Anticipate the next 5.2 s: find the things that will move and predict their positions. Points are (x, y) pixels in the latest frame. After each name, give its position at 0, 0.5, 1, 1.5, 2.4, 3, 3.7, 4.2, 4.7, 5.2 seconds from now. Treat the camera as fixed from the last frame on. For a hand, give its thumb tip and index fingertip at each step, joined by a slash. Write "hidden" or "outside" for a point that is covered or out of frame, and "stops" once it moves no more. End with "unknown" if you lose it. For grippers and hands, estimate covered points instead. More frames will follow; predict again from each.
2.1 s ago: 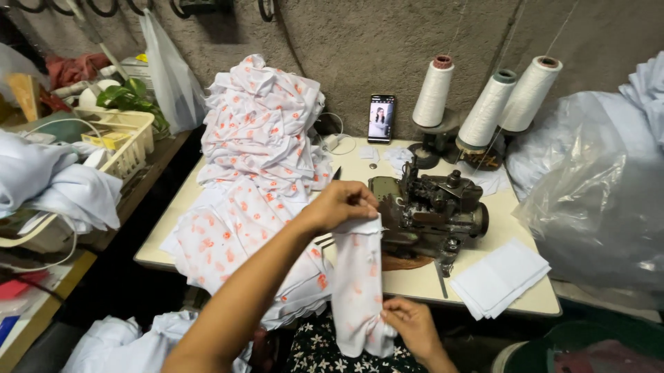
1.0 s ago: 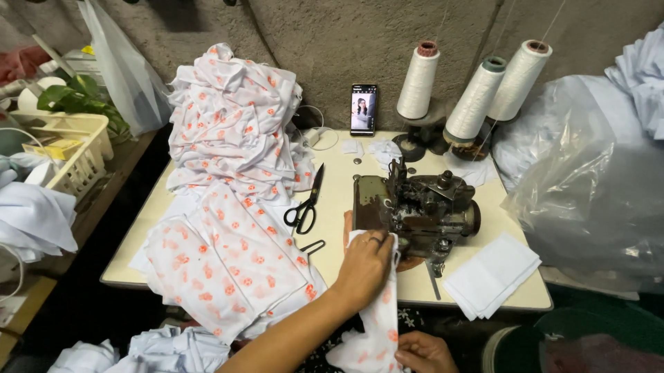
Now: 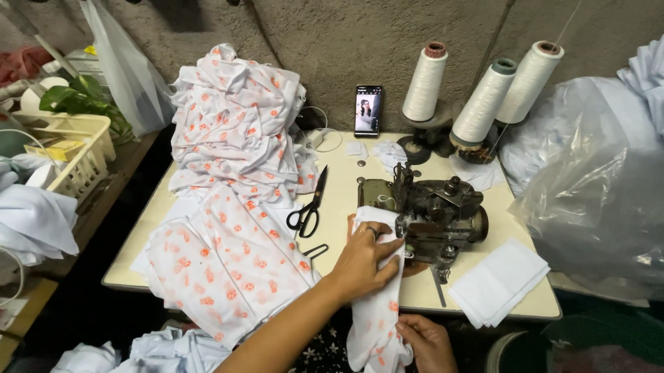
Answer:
white garment with orange print: (378, 295) (381, 296) (382, 275) (382, 265) (378, 258) (379, 255) (379, 257) (382, 267) stops
left hand: (399, 261)/(404, 239) (399, 260)/(402, 242) (402, 253)/(398, 235) (402, 242)/(384, 209) (373, 330)/(365, 323) (365, 305)/(377, 312) (372, 338)/(357, 338) (371, 323)/(367, 315) (375, 326)/(373, 315) (377, 329)/(377, 316)
right hand: (398, 326)/(397, 321) (398, 300)/(394, 300) (404, 277)/(400, 277) (406, 289)/(400, 280) (550, 315)/(565, 327) (542, 320)/(551, 328) (517, 318)/(533, 331) (500, 318)/(518, 327) (508, 325)/(526, 334) (502, 315)/(513, 323)

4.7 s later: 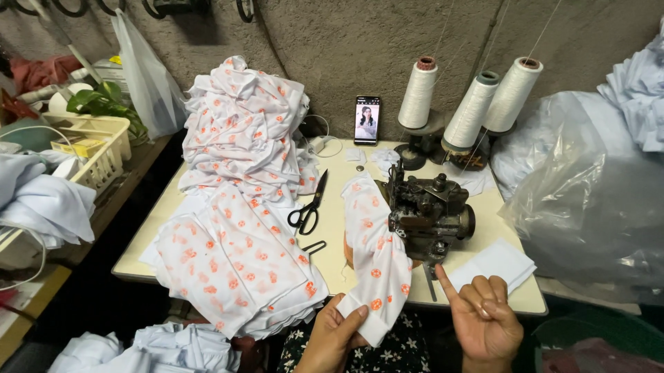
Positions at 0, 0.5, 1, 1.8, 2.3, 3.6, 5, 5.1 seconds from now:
white garment with orange print: (376, 255) (376, 255) (377, 256) (381, 262) (389, 258) (385, 251) (368, 257) (368, 255)
left hand: (366, 307)/(365, 299) (368, 310)/(368, 300) (366, 307)/(368, 296) (369, 308)/(358, 311) (438, 321)/(426, 320) (449, 332)/(457, 316) (333, 237)/(337, 247) (329, 236)/(331, 251)
right hand: (485, 302)/(501, 311) (482, 296)/(492, 303) (476, 299)/(486, 305) (424, 312)/(419, 311) (466, 304)/(476, 286) (454, 325)/(472, 297) (399, 340)/(402, 338) (400, 339)/(405, 340)

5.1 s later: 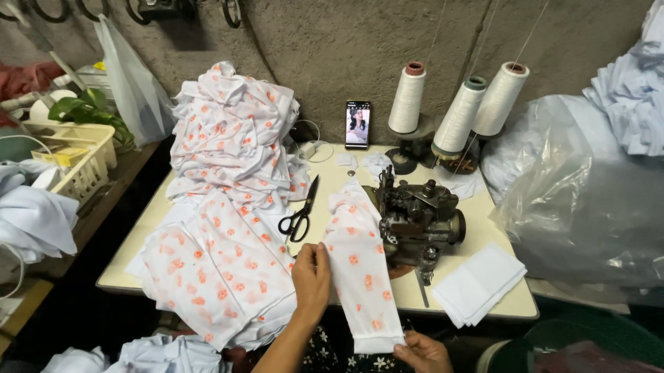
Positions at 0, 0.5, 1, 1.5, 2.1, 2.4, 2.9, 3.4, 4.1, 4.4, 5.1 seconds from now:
white garment with orange print: (361, 264) (367, 267) (392, 276) (365, 252) (361, 239) (359, 232) (367, 230) (360, 219) (356, 284) (385, 291) (395, 309)
left hand: (321, 247)/(323, 263) (346, 240)/(343, 234) (393, 261)/(389, 240) (386, 264)/(386, 246) (384, 261)/(388, 241) (386, 260)/(385, 240) (371, 202)/(372, 198) (353, 187)/(350, 189) (343, 284)/(342, 273) (377, 318)/(370, 300) (292, 319)/(296, 313)
right hand: (396, 350)/(400, 350) (398, 350)/(400, 349) (431, 357)/(433, 341) (379, 336)/(382, 334) (378, 308)/(377, 302) (383, 294)/(393, 293) (381, 269)/(385, 257) (380, 260)/(381, 243) (391, 268)/(383, 268) (407, 261)/(410, 262) (489, 282)/(489, 270)

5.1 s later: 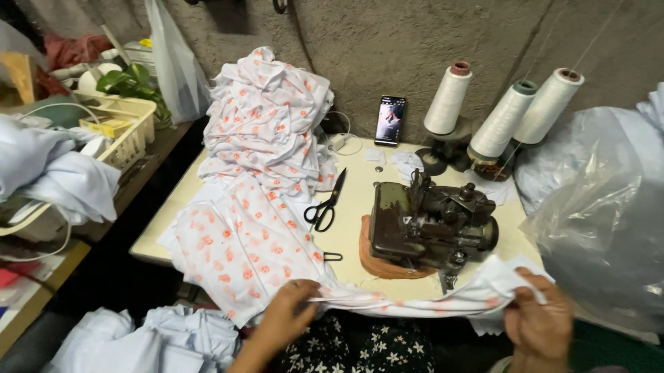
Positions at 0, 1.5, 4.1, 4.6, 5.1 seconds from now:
white garment with orange print: (420, 305) (300, 347) (236, 266) stops
white garment with orange print: hidden hidden (295, 142) (391, 313) (407, 313)
left hand: (316, 303)/(321, 298) (206, 337)/(258, 337) (315, 103)/(307, 104) (395, 262)/(398, 244) (357, 270)/(364, 252)
right hand: (521, 290)/(522, 278) (356, 348)/(344, 322) (421, 342)/(385, 309) (412, 270)/(426, 250) (468, 310)/(460, 282)

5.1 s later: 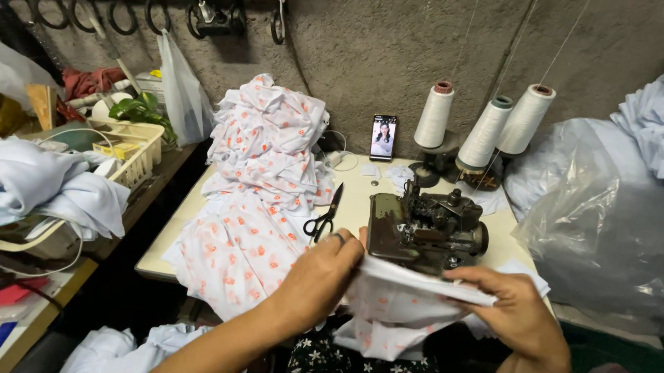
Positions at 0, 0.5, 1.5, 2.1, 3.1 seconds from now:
white garment with orange print: (399, 306) (407, 300) (415, 302) (389, 318) (362, 291)
left hand: (352, 267)/(357, 249) (362, 237)/(358, 261) (369, 289)/(357, 281) (427, 268)/(415, 254) (353, 218)/(357, 214)
right hand: (456, 302)/(448, 276) (485, 262)/(488, 256) (479, 252)/(483, 242) (430, 251)/(427, 247) (392, 302)/(388, 296)

